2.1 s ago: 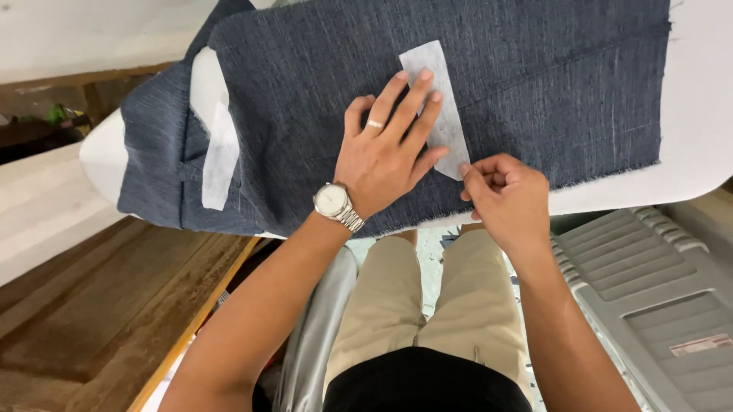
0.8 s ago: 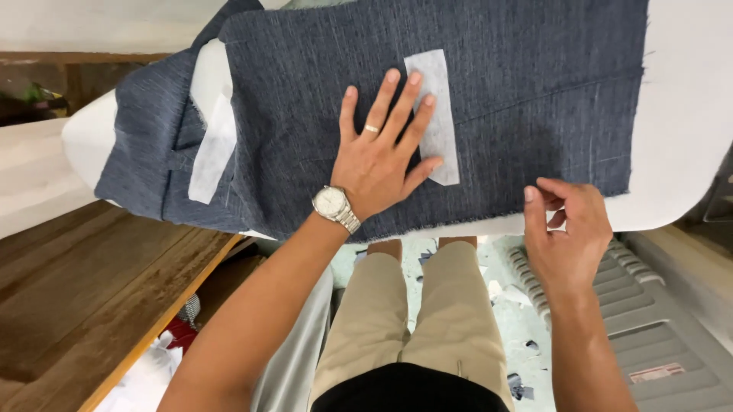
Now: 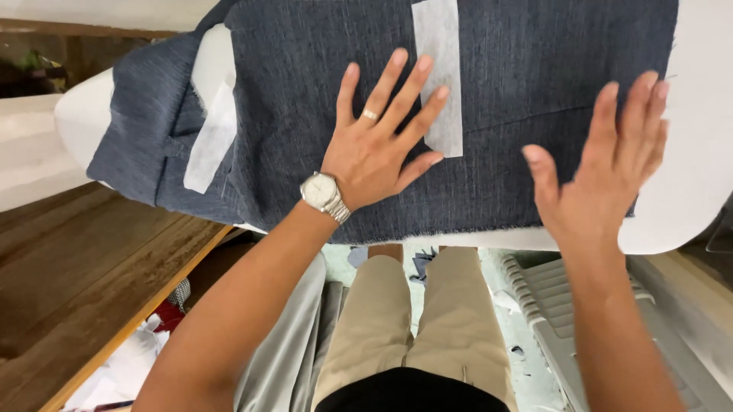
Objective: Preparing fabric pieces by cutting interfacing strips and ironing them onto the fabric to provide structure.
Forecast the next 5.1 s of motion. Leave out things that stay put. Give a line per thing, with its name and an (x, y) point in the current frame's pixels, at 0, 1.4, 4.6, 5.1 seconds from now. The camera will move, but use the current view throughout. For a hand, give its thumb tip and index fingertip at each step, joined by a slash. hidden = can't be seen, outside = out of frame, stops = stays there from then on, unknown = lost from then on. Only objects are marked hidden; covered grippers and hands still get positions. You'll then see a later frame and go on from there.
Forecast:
dark blue fabric piece: (441, 114) (441, 114) (452, 157) (455, 255)
white interfacing strip: (441, 76) (469, 129) hidden (623, 297)
left hand: (449, 152)/(448, 90) (476, 187)/(472, 123) (343, 123)/(338, 121) (340, 287)/(358, 291)
right hand: (530, 153)/(612, 89) (515, 180)/(515, 156) unknown

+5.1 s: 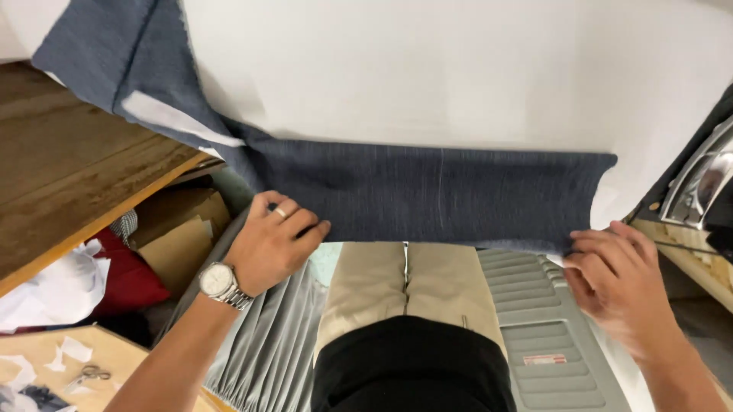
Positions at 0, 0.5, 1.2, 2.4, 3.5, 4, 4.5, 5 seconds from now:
dark blue fabric piece: (424, 195) (426, 228) (429, 253) (449, 135) (450, 98) stops
white interfacing strip: (557, 260) (564, 323) (584, 376) (642, 121) (550, 135) (467, 165) (458, 94) (458, 93)
left hand: (306, 217)/(323, 223) (278, 265)/(301, 256) (267, 301)/(287, 281) (282, 90)/(301, 61) (360, 87)/(331, 23) (455, 132)/(480, 97) (460, 45)/(485, 12) (457, 132)/(463, 65)
right hand: (569, 258)/(572, 265) (575, 327)/(585, 334) (602, 392)/(597, 377) (661, 132)/(670, 114) (586, 120)/(594, 123) (450, 162)/(481, 118) (457, 148)/(473, 133) (456, 163)/(466, 137)

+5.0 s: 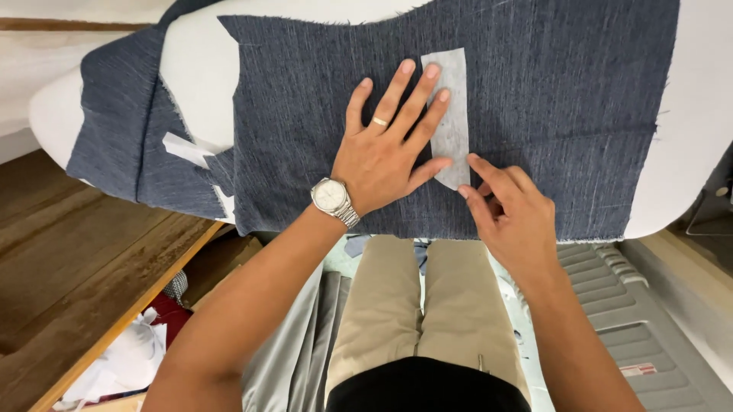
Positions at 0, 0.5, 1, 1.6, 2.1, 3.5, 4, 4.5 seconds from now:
white interfacing strip: (451, 118) (451, 113) (453, 115) (454, 113) (451, 112) (446, 109) (441, 98) (441, 98)
left hand: (457, 159)/(448, 91) (455, 152)/(452, 85) (458, 157)/(453, 86) (454, 153)/(446, 82) (451, 150)/(447, 78) (459, 168)/(449, 73) (429, 125)/(444, 77) (413, 120)/(442, 75)
right hand: (465, 188)/(470, 160) (470, 187)/(471, 160) (480, 157)/(481, 129) (457, 121)/(462, 59) (456, 120)/(461, 55) (439, 246)/(444, 220) outside outside

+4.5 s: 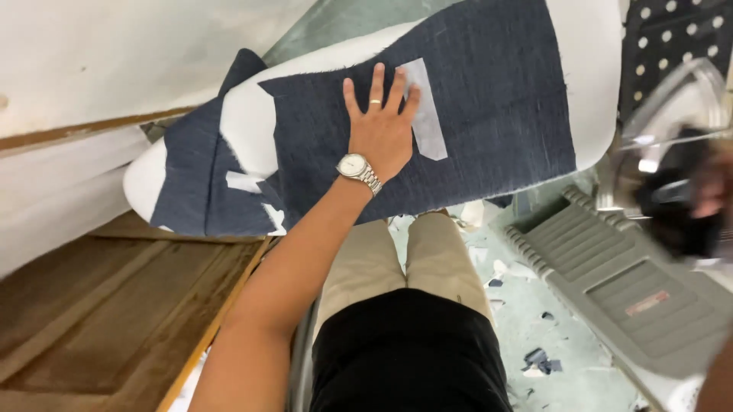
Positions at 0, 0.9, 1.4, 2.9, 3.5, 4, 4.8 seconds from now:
steam iron with black handle: (676, 172) (449, 143) (450, 147) (425, 90) (421, 83) (417, 84) (426, 82)
left hand: (404, 121)/(416, 88) (397, 78)/(418, 77) (396, 72)/(423, 71) (356, 84)/(356, 48) (349, 82)/(348, 46) (347, 85)/(345, 46) (342, 83)/(335, 42)
right hand: (715, 155)/(680, 174) (423, 141)/(453, 161) (423, 144)/(454, 171) (400, 83)/(440, 114) (399, 80)/(437, 110) (393, 91)/(426, 112) (397, 71)/(430, 99)

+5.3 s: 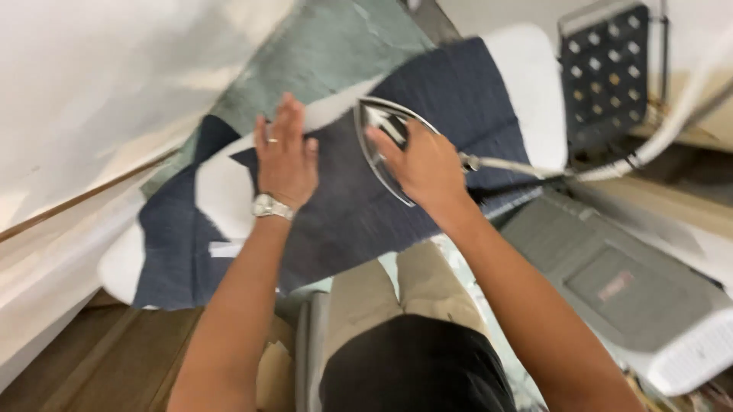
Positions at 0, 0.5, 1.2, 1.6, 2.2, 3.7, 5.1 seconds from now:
steam iron with black handle: (399, 143) (417, 163) (410, 152) (394, 142) (446, 214) (458, 202) (529, 187)
left hand: (316, 137)/(303, 102) (331, 126)/(332, 102) (326, 105)/(335, 80) (323, 114)/(317, 82) (343, 127)/(343, 107) (378, 136)/(394, 124) (425, 223)/(413, 191)
right hand: (374, 130)/(405, 140) (389, 156)/(419, 174) (381, 148)/(417, 167) (371, 125)/(412, 147) (426, 238)/(453, 225) (427, 233)/(464, 214) (510, 203)/(543, 205)

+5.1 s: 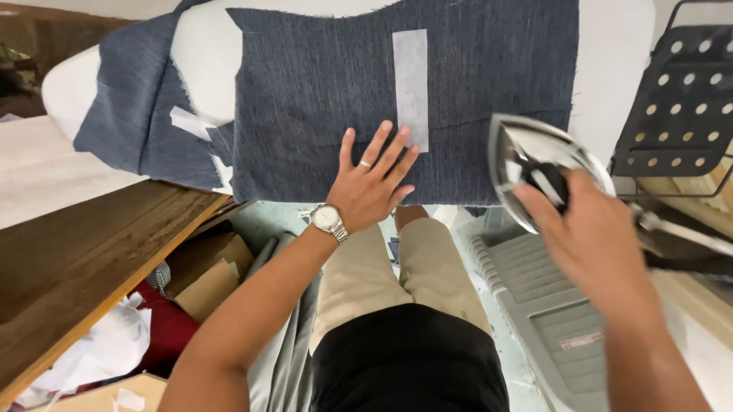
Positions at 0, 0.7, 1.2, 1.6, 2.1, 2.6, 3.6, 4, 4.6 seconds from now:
steam iron with black handle: (550, 177) (426, 89) (420, 64) (420, 60) (428, 58) (422, 54) (427, 85) (429, 71) (422, 42)
left hand: (416, 184)/(417, 143) (345, 80)/(323, 30) (335, 82)/(320, 32) (337, 82)/(320, 33) (338, 82)/(323, 34) (331, 83)/(316, 33) (333, 82)/(315, 32) (332, 84)/(317, 35) (310, 79)/(297, 29)
right hand: (521, 186)/(556, 208) (409, 71)/(458, 80) (390, 51)/(427, 90) (384, 52)/(424, 86) (400, 37)/(438, 73) (387, 12)/(424, 56) (405, 62)/(443, 92) (400, 49)/(437, 86) (388, 29)/(432, 71)

